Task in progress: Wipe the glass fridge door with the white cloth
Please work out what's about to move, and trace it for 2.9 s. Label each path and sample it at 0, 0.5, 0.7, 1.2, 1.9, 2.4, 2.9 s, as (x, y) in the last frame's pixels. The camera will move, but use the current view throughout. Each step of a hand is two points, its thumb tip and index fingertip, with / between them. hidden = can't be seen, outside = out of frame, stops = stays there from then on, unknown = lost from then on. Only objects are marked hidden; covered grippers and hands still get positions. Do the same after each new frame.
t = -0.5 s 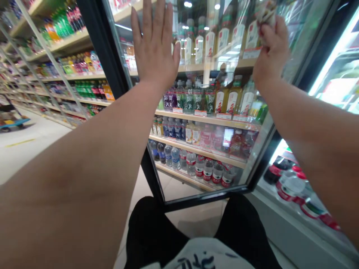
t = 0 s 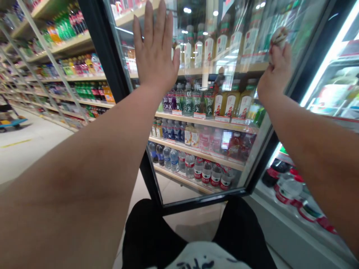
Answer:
white cloth: (260, 21) (258, 17) (227, 46) (225, 30) (189, 35) (179, 22) (176, 41)
left hand: (176, 52)/(173, 11) (180, 53)/(173, 11) (182, 53)/(174, 10) (185, 66)/(179, 26) (178, 67)/(178, 29) (185, 74)/(175, 27) (179, 74)/(183, 36)

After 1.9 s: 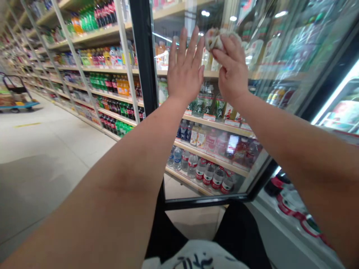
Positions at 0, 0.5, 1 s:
white cloth: (219, 40) (213, 27) (206, 44)
left hand: (207, 69)/(211, 33) (210, 76)/(209, 31) (204, 75)/(214, 40)
right hand: (220, 67)/(208, 56) (211, 53)/(203, 42) (217, 61)/(208, 65)

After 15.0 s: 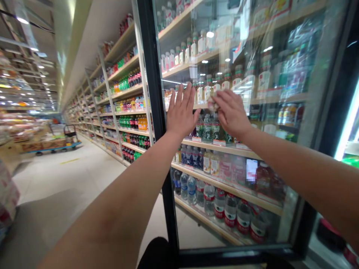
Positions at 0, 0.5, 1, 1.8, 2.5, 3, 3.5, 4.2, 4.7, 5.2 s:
white cloth: (214, 102) (207, 110) (210, 97) (219, 94) (226, 114) (231, 104) (248, 95) (261, 106) (292, 99) (295, 89)
right hand: (221, 112)/(211, 97) (215, 112)/(202, 102) (216, 106)/(207, 95) (224, 104)/(215, 92) (233, 116)/(222, 106) (237, 110)/(228, 99) (254, 103)/(248, 90) (267, 111)/(264, 97) (290, 110)/(291, 97) (294, 98)/(293, 86)

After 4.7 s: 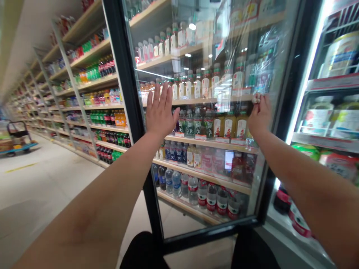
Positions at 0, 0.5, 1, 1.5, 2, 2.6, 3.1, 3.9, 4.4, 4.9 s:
white cloth: (256, 99) (258, 90) (224, 89) (187, 105) (191, 110) (182, 120) (166, 108) (175, 110) (186, 112) (194, 130)
left hand: (180, 108)/(174, 85) (179, 109)/(173, 86) (181, 109)/(173, 86) (181, 108)/(175, 86) (182, 120)/(190, 110) (188, 127)/(199, 122) (179, 124)/(189, 110) (187, 131)/(191, 114) (193, 131)/(202, 118) (197, 141)/(207, 133)
right hand: (255, 108)/(256, 97) (258, 98)/(257, 87) (229, 96)/(227, 83) (194, 110)/(182, 96) (189, 118)/(190, 91) (210, 116)/(206, 102) (207, 118)/(206, 101) stops

